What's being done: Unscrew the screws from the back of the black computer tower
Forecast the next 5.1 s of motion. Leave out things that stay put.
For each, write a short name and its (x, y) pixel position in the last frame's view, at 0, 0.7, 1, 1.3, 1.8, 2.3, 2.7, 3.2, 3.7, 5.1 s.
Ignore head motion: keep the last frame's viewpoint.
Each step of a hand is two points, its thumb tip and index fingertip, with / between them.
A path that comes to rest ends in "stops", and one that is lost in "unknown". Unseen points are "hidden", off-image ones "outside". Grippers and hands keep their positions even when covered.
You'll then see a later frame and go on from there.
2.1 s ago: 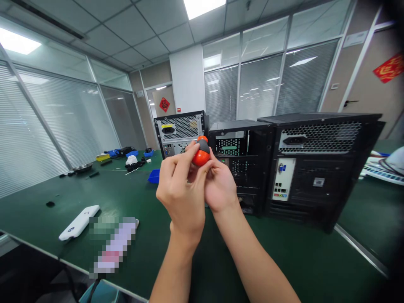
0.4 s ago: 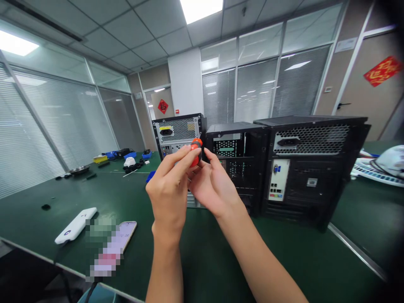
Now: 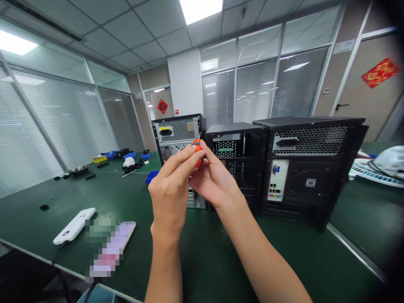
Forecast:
left hand: (191, 163)/(205, 150) (205, 162)/(187, 142) (205, 158)/(188, 150) (203, 155)/(185, 148) (202, 155)/(186, 149) (203, 156)/(190, 148) (200, 157)/(192, 147) (196, 158)/(191, 144) (193, 160)/(197, 145) (197, 162)/(203, 143)
right hand: (199, 141)/(193, 146) (199, 142)/(194, 145) (200, 143)/(192, 142) (198, 147)/(187, 140) (194, 151)/(188, 134) (196, 152)/(185, 136) (197, 152)/(185, 139) (201, 149)/(194, 148) (203, 143)/(192, 150) (200, 142)/(196, 145)

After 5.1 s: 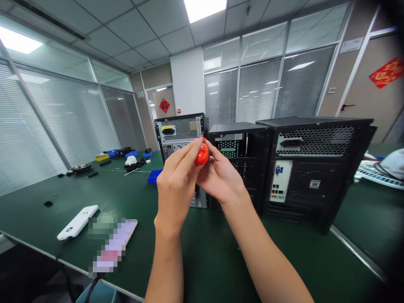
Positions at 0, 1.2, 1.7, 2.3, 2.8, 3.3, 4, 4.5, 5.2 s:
left hand: (200, 162)/(206, 142) (219, 156)/(191, 153) (212, 154)/(189, 157) (205, 154)/(188, 157) (205, 157)/(190, 153) (199, 160)/(191, 149) (195, 162)/(194, 147) (195, 164)/(203, 150) (193, 166)/(205, 151)
right hand: (203, 141)/(199, 144) (202, 140)/(189, 142) (200, 146)/(188, 144) (195, 153)/(187, 146) (196, 154)/(186, 142) (197, 150)/(190, 148) (205, 148)/(196, 152) (201, 140)/(195, 155) (198, 145)/(196, 148)

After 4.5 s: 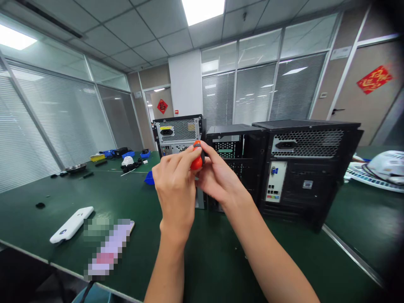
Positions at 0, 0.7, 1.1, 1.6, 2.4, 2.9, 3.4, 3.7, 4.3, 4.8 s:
left hand: (194, 164)/(201, 151) (191, 166)/(203, 152) (193, 166)/(204, 151) (206, 165)/(188, 150) (209, 156)/(185, 156) (209, 154)/(184, 153) (206, 155)/(187, 159) (207, 155)/(189, 158) (203, 158)/(187, 155) (197, 161)/(187, 154)
right hand: (200, 141)/(194, 156) (197, 146)/(195, 149) (197, 145)/(195, 151) (199, 146)/(194, 149) (196, 147)/(190, 147) (197, 146)/(187, 140) (196, 149)/(187, 145) stops

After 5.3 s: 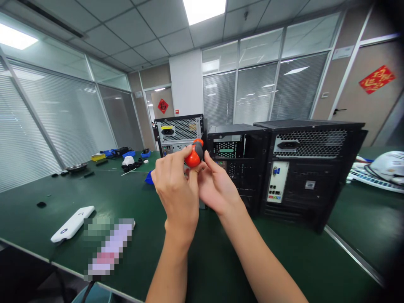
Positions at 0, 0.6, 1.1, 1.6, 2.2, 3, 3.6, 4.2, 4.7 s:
left hand: (195, 162)/(191, 150) (194, 163)/(196, 149) (194, 165)/(202, 152) (194, 166)/(203, 152) (194, 167)/(207, 152) (213, 159)/(183, 159) (212, 154)/(186, 160) (204, 153)/(187, 160) (202, 156)/(186, 159)
right hand: (203, 150)/(196, 155) (202, 144)/(195, 156) (200, 139)/(193, 155) (197, 142)/(195, 156) (198, 142)/(197, 153) (198, 140)/(194, 151) (196, 143)/(189, 148) (195, 145)/(185, 147) (198, 149)/(187, 146)

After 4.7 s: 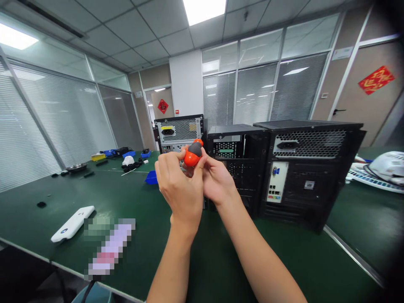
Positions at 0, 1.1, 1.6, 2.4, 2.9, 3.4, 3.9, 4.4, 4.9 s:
orange and black screwdriver: (194, 153) (195, 153) (197, 155) (196, 156) (198, 155) (202, 155) (202, 150) stops
left hand: (203, 156)/(187, 159) (193, 162)/(190, 155) (194, 163)/(195, 154) (191, 165)/(198, 155) (195, 165)/(202, 152) (204, 164)/(205, 150) (205, 163)/(195, 143) (209, 161)/(196, 145) (212, 160)/(194, 142)
right hand: (198, 149)/(188, 146) (202, 149)/(193, 151) (201, 141)/(193, 155) (195, 142)/(192, 152) (197, 143)/(197, 151) (199, 140)/(200, 149) (200, 135)/(199, 145) (203, 136)/(201, 146) (203, 139)/(198, 144)

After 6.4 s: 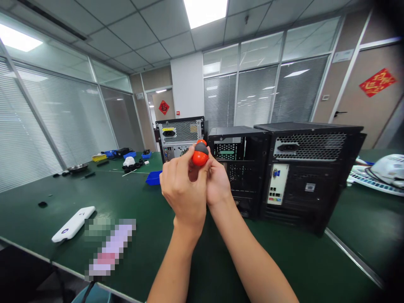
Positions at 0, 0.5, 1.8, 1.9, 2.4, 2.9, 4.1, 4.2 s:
left hand: (206, 160)/(195, 150) (204, 160)/(192, 147) (193, 166)/(199, 150) (196, 166)/(202, 150) (198, 166)/(206, 151) (197, 167)/(207, 150) (210, 166)/(191, 154) (210, 165)/(191, 154)
right hand: (203, 142)/(194, 143) (201, 148)/(193, 147) (199, 143)/(194, 154) (199, 143)/(194, 153) (199, 143)/(198, 154) (201, 143)/(200, 155) (203, 144)/(195, 150) (202, 145)/(194, 150)

